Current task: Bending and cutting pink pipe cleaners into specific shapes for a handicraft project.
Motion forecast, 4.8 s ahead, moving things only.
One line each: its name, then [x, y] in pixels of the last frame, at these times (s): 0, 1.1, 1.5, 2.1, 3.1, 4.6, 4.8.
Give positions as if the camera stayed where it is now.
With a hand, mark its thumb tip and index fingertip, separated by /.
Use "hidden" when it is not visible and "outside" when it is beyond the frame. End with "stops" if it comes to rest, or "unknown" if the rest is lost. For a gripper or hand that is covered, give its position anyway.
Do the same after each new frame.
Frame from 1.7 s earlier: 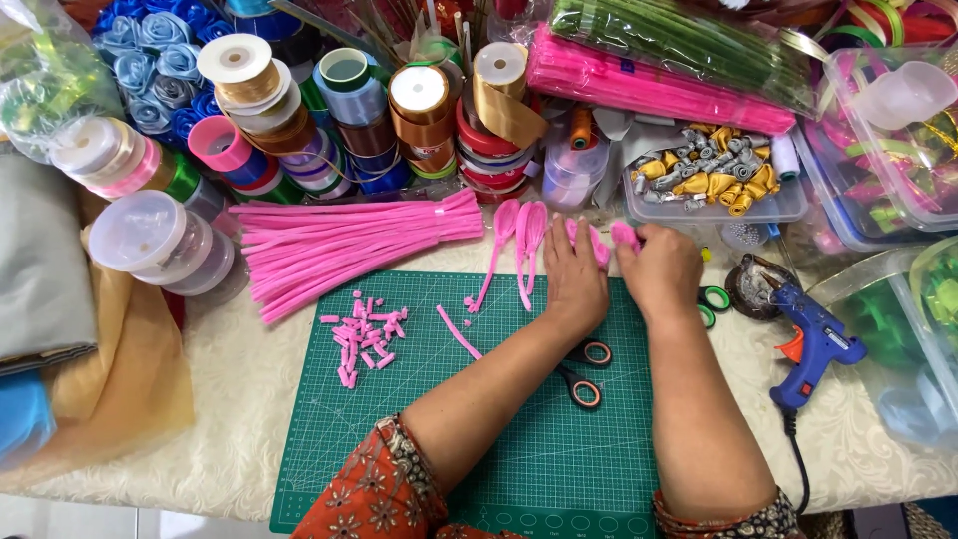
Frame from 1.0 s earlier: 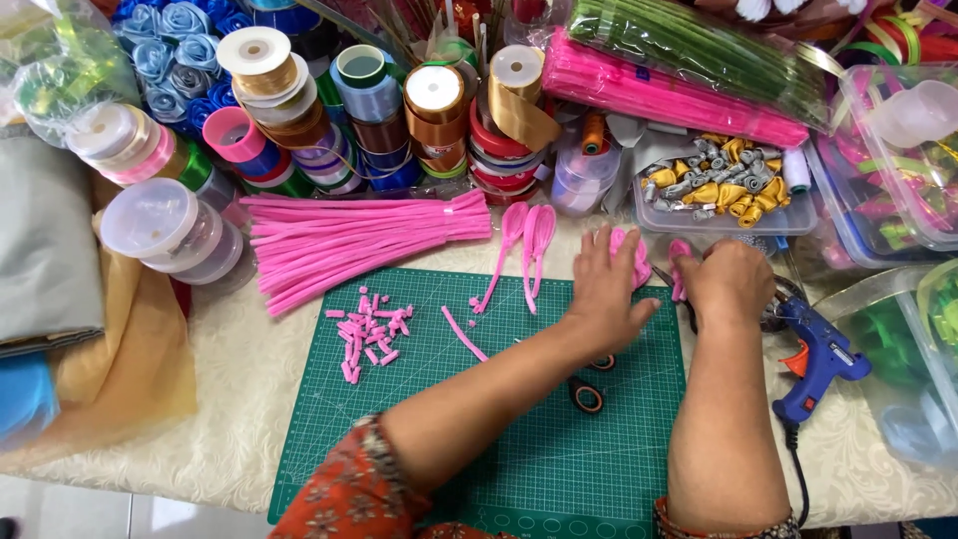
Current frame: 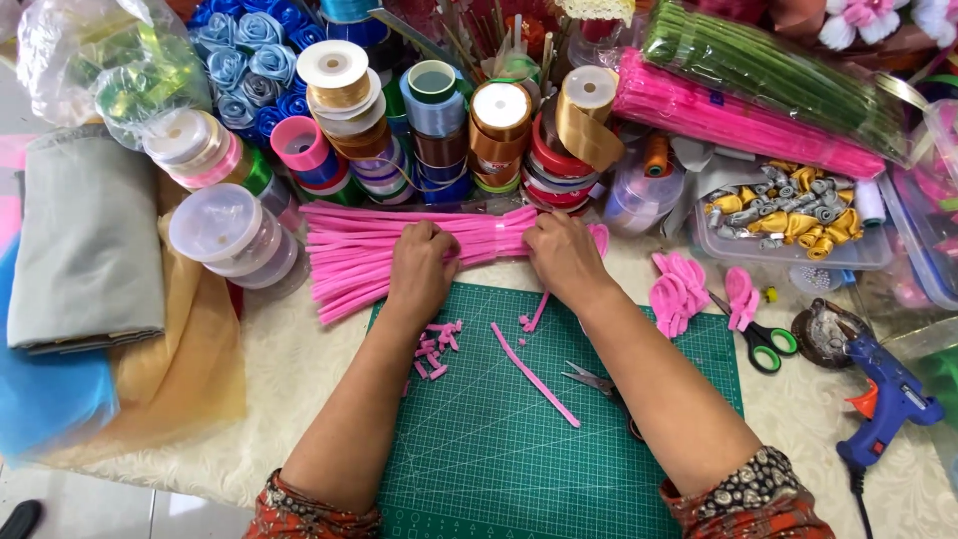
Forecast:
pink pipe cleaner: hidden hidden hidden [279, 250] [544, 404] [489, 282] [529, 290]
long pink pipe cleaner: hidden hidden hidden [278, 255] [548, 411] [562, 433] [562, 433]
long pink pipe cleaner: hidden hidden hidden [279, 256] [549, 411] [592, 430] [592, 430]
left hand: [458, 265]/[452, 253] [455, 262]/[448, 254] [444, 265]/[438, 257] [374, 241]/[371, 240] [530, 420]/[539, 403] [510, 209]/[524, 237] [573, 261]/[569, 284]
right hand: [533, 249]/[533, 247] [517, 245]/[521, 247] [519, 247]/[522, 250] [519, 255]/[521, 252] [602, 424]/[597, 434] [646, 322]/[626, 307] [676, 272]/[679, 252]

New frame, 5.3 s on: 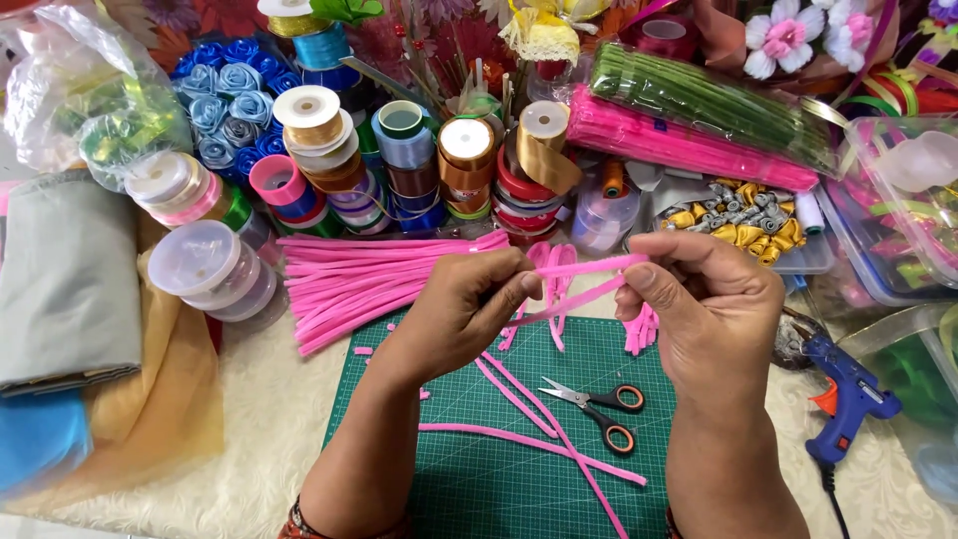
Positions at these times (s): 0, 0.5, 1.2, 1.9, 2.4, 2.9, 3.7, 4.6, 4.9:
black and orange scissors: [594, 406] [594, 406] [594, 406] [594, 406] [594, 406] [614, 394] hidden [503, 294] [520, 327]
pink pipe cleaner: [524, 295] [576, 230] [431, 273] [422, 302] [419, 280] [456, 295] [516, 278] [561, 290] [511, 284]
left hand: [540, 281]/[515, 309] [507, 240]/[568, 235] [398, 194]/[461, 199] [392, 194]/[410, 232] [396, 198]/[410, 223] [488, 240]/[516, 240] [525, 268]/[539, 274] [560, 303]/[557, 316] [522, 259]/[548, 274]
right hand: [632, 270]/[636, 242] [585, 318]/[598, 298] [437, 358]/[459, 375] [424, 373]/[439, 383] [633, 411]/[635, 392] [644, 420]/[653, 400] [586, 381]/[539, 399] [639, 345]/[589, 395] [653, 385]/[621, 411]

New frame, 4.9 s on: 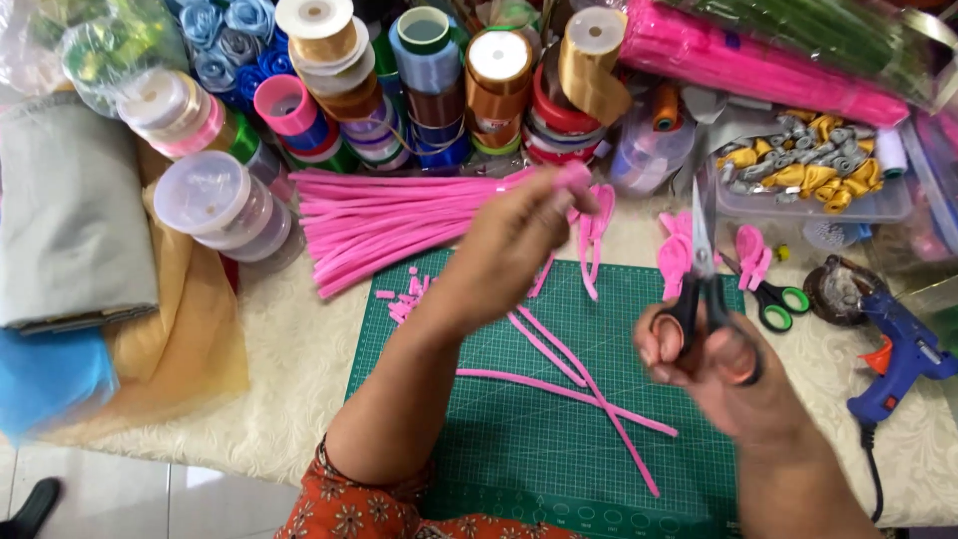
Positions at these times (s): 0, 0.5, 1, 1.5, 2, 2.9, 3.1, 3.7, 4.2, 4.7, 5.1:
black and orange scissors: [704, 293] [677, 371] [697, 377] stops
short pink pipe cleaner: [543, 349] [543, 349] [543, 349] [543, 349] [527, 341] [536, 332] [537, 334] [584, 314] [561, 323] [548, 338] [556, 365]
pink pipe cleaner: [557, 225] [511, 217] [495, 324] [502, 329] [516, 321] [530, 316] [531, 321] [578, 301] [554, 313] [541, 323] [547, 328]
short pink pipe cleaner piece: hidden hidden [502, 345] [513, 348] [527, 353] [531, 352] [536, 350] [588, 329] [570, 344] [552, 362] [529, 358]
long pink pipe cleaner: [563, 391] [563, 391] [563, 391] [563, 391] [563, 391] [418, 186] hidden hidden hidden hidden hidden
long pink pipe cleaner: [591, 383] [591, 383] [591, 383] [586, 393] [590, 391] [602, 386] [606, 387] [637, 385] [629, 394] [636, 397] [637, 402]
left hand: [573, 195]/[600, 214] [500, 150]/[527, 159] [468, 292]/[476, 278] [480, 304]/[475, 296] [513, 344]/[492, 316] [395, 185]/[391, 183] [429, 202]/[435, 185] [546, 301]/[536, 285] [476, 292]/[482, 273] [461, 269]/[462, 238] [509, 301]/[512, 283]
right hand: [715, 342]/[671, 366] [711, 398]/[722, 361] [630, 386]/[628, 378] [557, 357]/[574, 363] [551, 350]/[559, 355] [573, 345]/[580, 356] [575, 353]/[583, 359] [612, 338]/[617, 350] [594, 348]/[595, 359] [588, 341]/[585, 345] [587, 346]/[587, 347]

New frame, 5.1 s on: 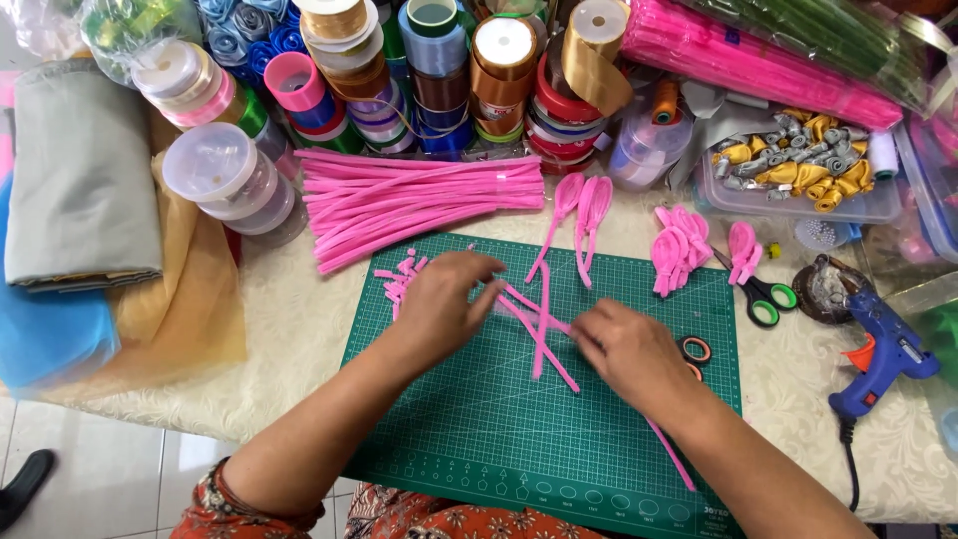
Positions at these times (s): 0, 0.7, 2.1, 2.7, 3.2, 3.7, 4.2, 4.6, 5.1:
pink pipe cleaner: [539, 311] [625, 213] [520, 186] [589, 204] [593, 206] [639, 163] [623, 178] stops
long pink pipe cleaner: [621, 382] [608, 345] stops
left hand: [503, 282]/[507, 265] [560, 264]/[571, 235] [512, 117]/[528, 170] [580, 181]/[571, 235] [585, 186]/[572, 238] [619, 226]/[598, 130] [601, 216]/[600, 150] [598, 213]/[603, 153] [593, 199]/[591, 148]
right hand: [577, 330]/[577, 331] [681, 252]/[682, 240] [572, 221]/[571, 218] [614, 196]/[630, 139] [618, 188]/[619, 176] [701, 151]/[706, 158] [687, 173]/[714, 164] [689, 175]/[729, 170] [690, 186]/[732, 191]

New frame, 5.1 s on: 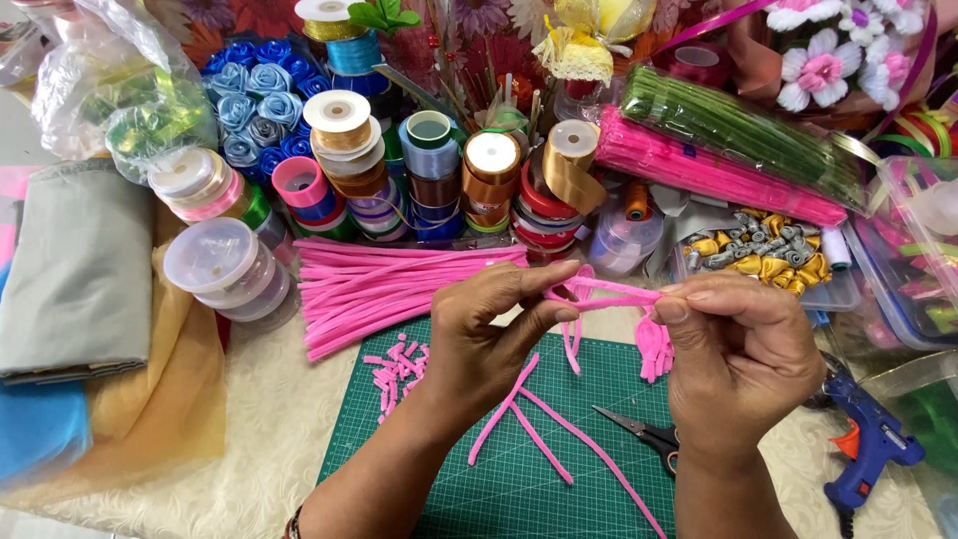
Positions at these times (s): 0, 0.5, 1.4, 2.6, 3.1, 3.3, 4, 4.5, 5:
pink pipe cleaner: [603, 293] [606, 302] [585, 297] [516, 255] [544, 286] [524, 283] [529, 270] [512, 253] [513, 252]
short pink pipe cleaner piece: [501, 409] [501, 409] [501, 409] [562, 297] [592, 292] [591, 276] [581, 237] [546, 244] [542, 246]
left hand: [578, 311]/[574, 267] [571, 313]/[576, 276] [582, 314]/[589, 316] [527, 262]/[534, 262] [552, 309]/[553, 315] [543, 298]/[531, 313] [544, 282]/[553, 278] [530, 255]/[537, 247] [533, 257]/[540, 244]
right hand: [665, 299]/[703, 305] [666, 306]/[709, 316] [587, 298]/[588, 291] [590, 301]/[582, 297] [590, 310]/[605, 276] [648, 270]/[637, 254] [614, 278]/[615, 279] [566, 309]/[567, 298] [549, 300]/[557, 296]

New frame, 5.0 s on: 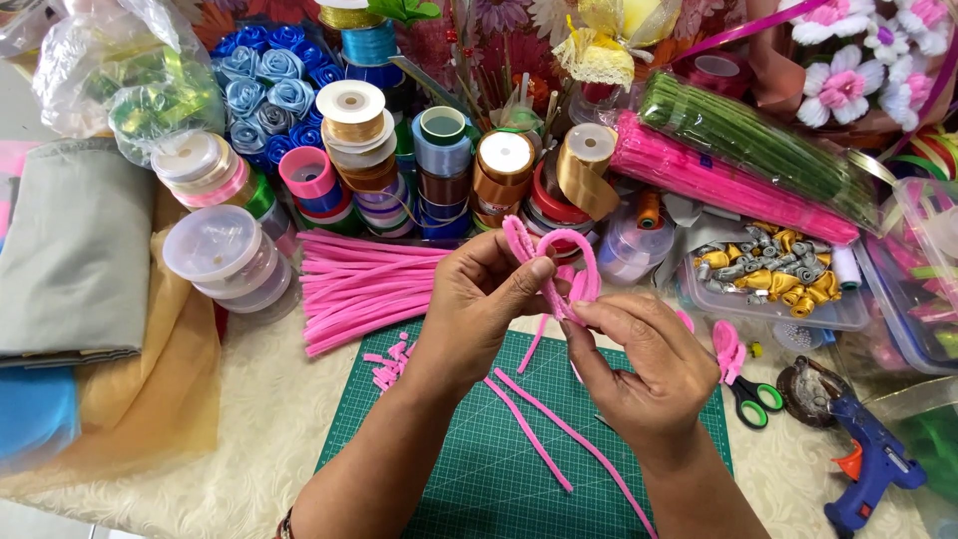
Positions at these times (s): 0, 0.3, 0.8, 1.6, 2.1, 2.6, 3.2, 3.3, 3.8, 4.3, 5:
pink pipe cleaner: [530, 258] [529, 259] [476, 225] [479, 242] [466, 243] [462, 243] [538, 273] [541, 274] [542, 274] [588, 294] [645, 330]
short pink pipe cleaner piece: [570, 255] [566, 253] [568, 254] [563, 269] [555, 279] [549, 281] [591, 347] [594, 344] [608, 332] [701, 282] [635, 301]
left hand: [551, 264]/[558, 250] [549, 263]/[553, 258] [483, 243]/[490, 249] [541, 264]/[493, 260] [539, 261]/[484, 265] [536, 256]/[483, 260] [594, 315]/[541, 301] [595, 316]/[544, 302] [589, 323]/[546, 302] [591, 307]/[600, 333] [597, 345]/[606, 336]
right hand: [565, 308]/[575, 306] [572, 306]/[574, 302] [589, 312]/[587, 307] [582, 323]/[590, 300] [579, 324]/[579, 311] [567, 328]/[568, 316] [603, 323]/[602, 312] [603, 322]/[602, 316] [622, 307]/[616, 309] [766, 269]/[762, 269] [684, 274]/[675, 272]

